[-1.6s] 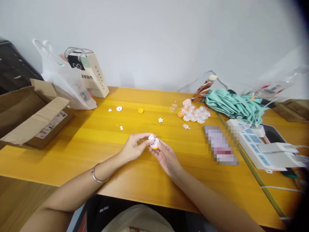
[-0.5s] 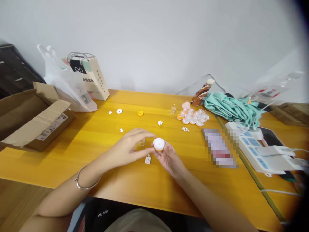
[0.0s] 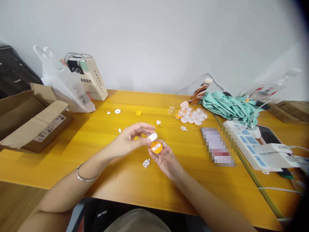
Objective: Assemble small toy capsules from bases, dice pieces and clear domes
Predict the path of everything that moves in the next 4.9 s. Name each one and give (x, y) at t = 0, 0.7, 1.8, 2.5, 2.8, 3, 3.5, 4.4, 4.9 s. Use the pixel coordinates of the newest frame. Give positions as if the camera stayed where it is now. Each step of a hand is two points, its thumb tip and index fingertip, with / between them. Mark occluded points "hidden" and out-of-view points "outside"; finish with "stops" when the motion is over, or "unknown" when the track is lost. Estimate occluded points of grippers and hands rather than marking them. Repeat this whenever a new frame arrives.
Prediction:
orange round base: (156, 148) (157, 147) (153, 147) (153, 151) (153, 153) (155, 149) (156, 150) (151, 150) hidden
white round disc: (153, 137) (148, 139) (149, 144) (147, 151) (147, 153) (148, 149) (149, 150) (150, 143) (153, 143)
left hand: (150, 141)/(155, 131) (145, 142)/(151, 133) (144, 148)/(157, 139) (142, 154)/(154, 149) (141, 155)/(154, 151) (143, 153)/(154, 145) (143, 153)/(156, 144) (150, 147)/(151, 140) (153, 149)/(157, 138)
right hand: (162, 149)/(156, 142) (164, 150)/(159, 139) (149, 152)/(154, 142) (146, 158)/(152, 145) (147, 158)/(153, 147) (149, 156)/(154, 145) (149, 158)/(157, 143) (157, 141)/(149, 143) (158, 143)/(152, 137)

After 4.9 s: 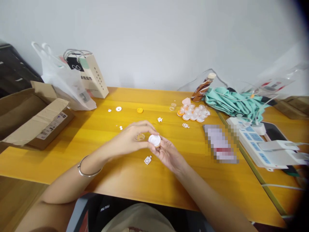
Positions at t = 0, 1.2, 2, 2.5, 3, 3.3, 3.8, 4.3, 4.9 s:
white round disc: (154, 140) (157, 137) (155, 141) (157, 138) (160, 136) (155, 140) (154, 140) (153, 141) (158, 136)
white dice piece: (148, 160) (148, 160) (148, 160) (148, 160) (152, 152) (145, 138) (149, 140) (149, 141) (156, 134)
left hand: (155, 146)/(159, 135) (153, 147)/(156, 134) (152, 146)/(156, 136) (154, 148)/(156, 135) (153, 154)/(155, 153) (148, 143)/(152, 135) (150, 145)/(153, 144) (151, 145)/(153, 144) (143, 138)/(145, 132)
right hand: (160, 140)/(154, 134) (163, 138)/(160, 134) (160, 142)/(158, 141) (162, 137)/(160, 137) (165, 135)/(163, 134) (160, 139)/(158, 138) (158, 141)/(158, 140) (156, 141)/(155, 140) (163, 136)/(162, 134)

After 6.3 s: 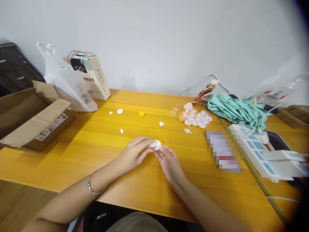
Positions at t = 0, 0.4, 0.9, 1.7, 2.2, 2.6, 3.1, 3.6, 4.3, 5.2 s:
white round disc: (157, 145) (152, 150) (153, 150) (150, 152) (149, 154) (150, 153) (153, 151) (153, 152) (154, 147) (153, 148)
white dice piece: (156, 144) (152, 145) (152, 144) (151, 145) (149, 146) (151, 146) (152, 144) (151, 145) (151, 142) (153, 146)
left hand: (151, 150)/(157, 142) (151, 148)/(158, 138) (151, 145)/(157, 137) (150, 140)/(154, 140) (151, 146)/(153, 135) (151, 147)/(150, 135) (154, 148)/(153, 145) (153, 148)/(158, 146) (154, 150)/(156, 145) (153, 151)/(157, 142)
right hand: (161, 146)/(161, 145) (156, 146)/(152, 145) (152, 152)/(152, 144) (153, 150)/(149, 148) (151, 153)/(148, 147) (151, 153)/(148, 147) (150, 154)/(150, 146) (151, 155)/(150, 148) (152, 152)/(149, 149) (158, 144)/(153, 143)

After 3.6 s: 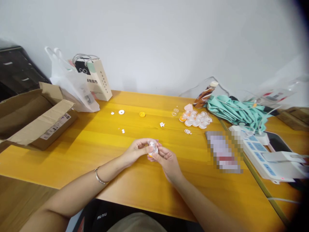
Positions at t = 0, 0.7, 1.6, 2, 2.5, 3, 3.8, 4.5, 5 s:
orange round base: (151, 156) (158, 149) hidden hidden hidden hidden (179, 119) stops
white round disc: (154, 151) (155, 147) (154, 148) (153, 146) (175, 127) (177, 123) (179, 118) stops
clear plastic dome: (153, 146) (152, 141) (154, 146) (153, 144) (175, 127) (180, 117) stops
left hand: (154, 148)/(159, 146) (154, 150)/(157, 145) (154, 151)/(157, 142) (154, 150)/(156, 141) (154, 154)/(156, 141) (155, 161)/(158, 151) (154, 161)/(158, 149) (115, 113)/(115, 113) (155, 149)/(153, 148)
right hand: (152, 154)/(151, 148) (153, 152)/(150, 148) (159, 144)/(154, 143) (157, 146)/(155, 141) (172, 128)/(174, 125) (178, 118)/(181, 113) (160, 151)/(160, 138) (160, 150)/(160, 139) (158, 155)/(160, 139)

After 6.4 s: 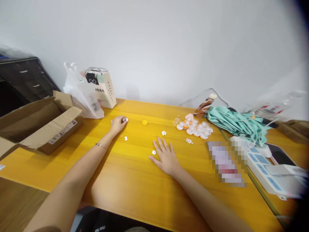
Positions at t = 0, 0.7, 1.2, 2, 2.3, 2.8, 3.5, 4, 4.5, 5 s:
white round disc: (125, 120) (155, 152) stops
left hand: (127, 120)/(126, 118) (155, 155)/(159, 146) (141, 145)/(144, 139) (122, 135)/(122, 137) (123, 133)/(122, 134) (153, 153)/(153, 151) (150, 155)/(154, 147) (151, 154)/(155, 150) stops
right hand: (151, 156)/(154, 141) (155, 161)/(157, 142) (156, 157)/(155, 144) (156, 158)/(158, 149) (156, 157)/(157, 149) (155, 155)/(154, 149) (155, 156)/(154, 149) (157, 154)/(155, 149) (157, 153)/(153, 152) (157, 153)/(153, 152)

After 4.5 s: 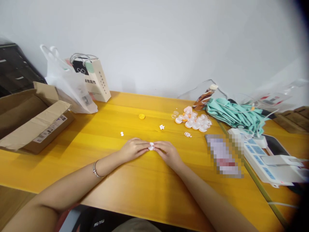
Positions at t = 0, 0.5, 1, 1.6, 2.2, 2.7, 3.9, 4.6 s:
left hand: (148, 150)/(153, 146) (149, 150)/(153, 146) (149, 150)/(153, 146) (148, 150)/(153, 145) (148, 150)/(153, 146) (147, 150)/(153, 147) (140, 142)/(144, 139) (123, 133)/(123, 134)

